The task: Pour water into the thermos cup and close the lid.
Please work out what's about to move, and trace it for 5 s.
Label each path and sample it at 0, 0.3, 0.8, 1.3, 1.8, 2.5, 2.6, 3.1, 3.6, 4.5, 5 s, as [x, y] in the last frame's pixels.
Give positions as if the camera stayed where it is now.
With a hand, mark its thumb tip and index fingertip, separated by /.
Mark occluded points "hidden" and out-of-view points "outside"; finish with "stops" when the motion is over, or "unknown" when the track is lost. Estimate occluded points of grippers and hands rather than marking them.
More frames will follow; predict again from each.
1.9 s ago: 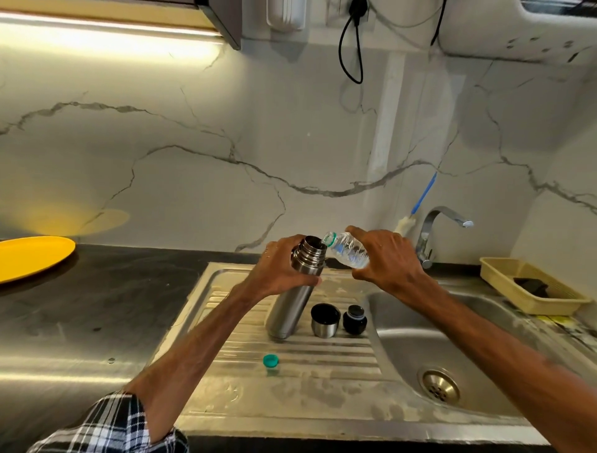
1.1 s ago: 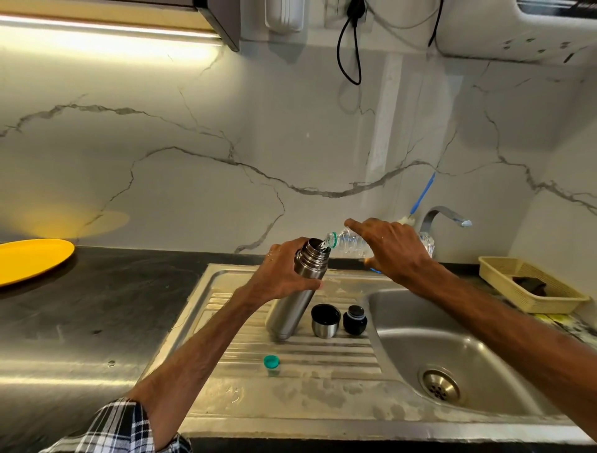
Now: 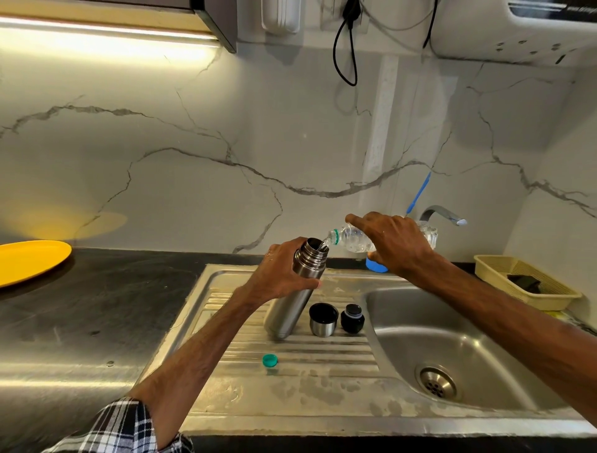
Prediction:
clear plastic water bottle: [385, 238] [388, 238] [388, 235] [388, 232] [388, 230] [389, 228] [389, 228] [388, 226] [387, 225] [390, 220] [387, 201]
right hand: [362, 247]/[348, 205] [365, 247]/[349, 205] [367, 246]/[348, 204] [369, 243]/[348, 203] [368, 241]/[347, 203] [371, 237]/[347, 202] [372, 238]/[347, 202] [372, 237]/[346, 202] [372, 238]/[346, 204] [376, 228]/[345, 198] [373, 228]/[342, 200]

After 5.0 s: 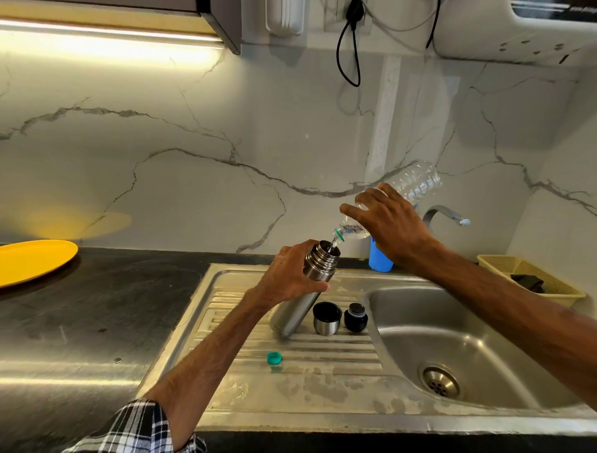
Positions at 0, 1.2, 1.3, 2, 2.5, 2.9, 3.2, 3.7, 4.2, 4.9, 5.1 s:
stainless steel thermos body: [303, 290] [298, 289] [298, 289] [291, 285] [281, 286] stops
clear plastic water bottle: [390, 201] [357, 165] [357, 163] [368, 253] [362, 307] [360, 326] [359, 338] [369, 344] [383, 338] [401, 338] [397, 335]
small green bottle cap: [274, 358] [274, 358] [274, 358] [274, 358] [274, 358] [274, 358] [273, 359] [296, 350] [373, 278] [379, 280] [381, 274]
left hand: [330, 286]/[319, 245] [327, 282]/[312, 244] [327, 282]/[312, 245] [309, 274]/[297, 242] [298, 271]/[281, 242] [277, 308]/[268, 284] [283, 364]/[274, 347] [298, 355]/[295, 337] [366, 271]/[356, 267] [370, 283]/[377, 265] [374, 274]/[376, 256]
right hand: [376, 228]/[345, 200] [354, 210]/[318, 186] [355, 211]/[317, 184] [345, 260]/[346, 220] [339, 301]/[353, 265] [336, 315]/[354, 276] [337, 328]/[353, 287] [345, 333]/[361, 291] [358, 327]/[375, 282] [374, 332]/[382, 285] [371, 325]/[382, 279]

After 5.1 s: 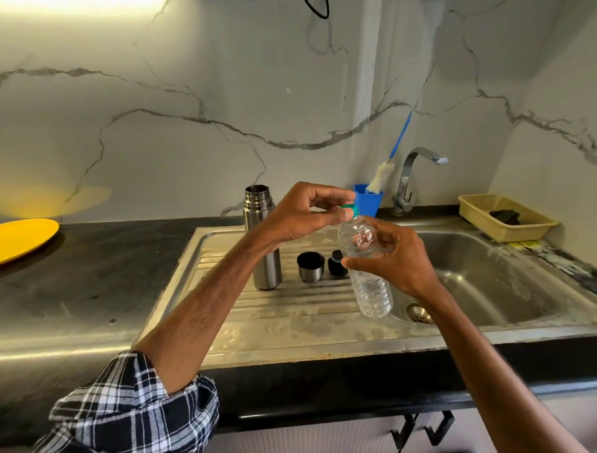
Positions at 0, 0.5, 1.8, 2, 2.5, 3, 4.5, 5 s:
stainless steel thermos body: [263, 240] [263, 240] [263, 240] [263, 240] [263, 238] [262, 239] [276, 245] [280, 247]
clear plastic water bottle: [365, 265] [361, 268] [306, 184] [308, 185] [309, 184] [307, 167] stops
small green bottle cap: [350, 211] [357, 211] [312, 155] stops
black thermos stopper: [337, 263] [337, 263] [337, 263] [337, 263] [337, 263] [337, 263] [295, 188] [298, 200]
left hand: [347, 214]/[349, 198] [349, 215]/[358, 197] [249, 196]/[242, 186] [257, 205]/[247, 188] [274, 218]/[259, 193] [276, 220]/[259, 198] [300, 239]/[280, 204] [304, 240]/[286, 202]
right hand: [346, 264]/[357, 220] [364, 272]/[348, 238] [302, 191]/[319, 177] [304, 194]/[320, 185] [307, 194]/[323, 193] [321, 227]/[324, 223] [296, 202]/[282, 174] [294, 211]/[286, 186]

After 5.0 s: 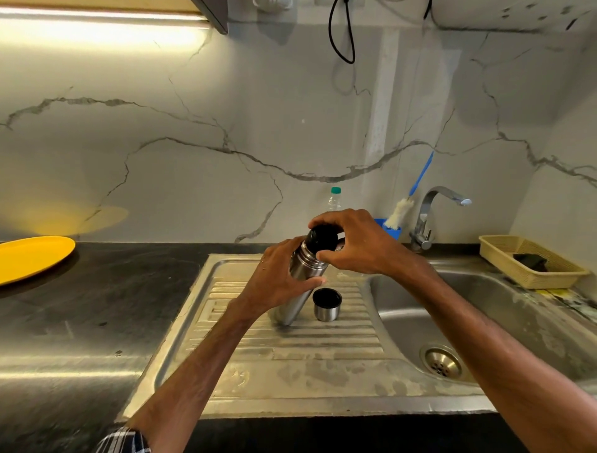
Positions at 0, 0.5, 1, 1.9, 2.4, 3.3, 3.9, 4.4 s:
black thermos stopper: [322, 239] [321, 240] [319, 248] [321, 247] [321, 242] [321, 238] [316, 240] [306, 238]
right hand: [318, 251]/[310, 224] [306, 252]/[315, 232] [297, 240]/[334, 240] [300, 235]/[334, 239] [310, 257]/[314, 235] [305, 239]/[318, 228] [311, 252]/[309, 225] [318, 246]/[322, 234]

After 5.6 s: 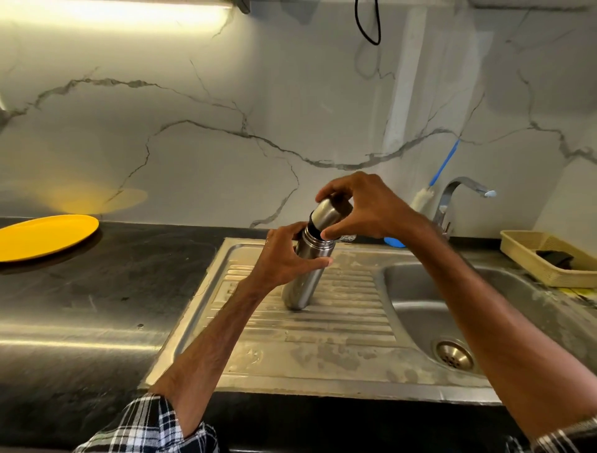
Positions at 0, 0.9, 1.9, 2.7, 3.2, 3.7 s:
stainless steel thermos body: [307, 270] [307, 270] [313, 271] [311, 271] [309, 268] [302, 250]
steel thermos cup lid: [331, 210] [322, 227] [336, 231] [329, 230] [323, 225] [302, 200]
left hand: [334, 257]/[318, 229] [336, 259]/[320, 236] [343, 261]/[326, 230] [340, 257]/[321, 233] [341, 255]/[316, 230] [320, 228]/[301, 211]
right hand: [321, 232]/[319, 200] [311, 243]/[312, 215] [323, 235]/[327, 216] [319, 243]/[329, 224] [334, 256]/[329, 246] [290, 264]/[303, 234]

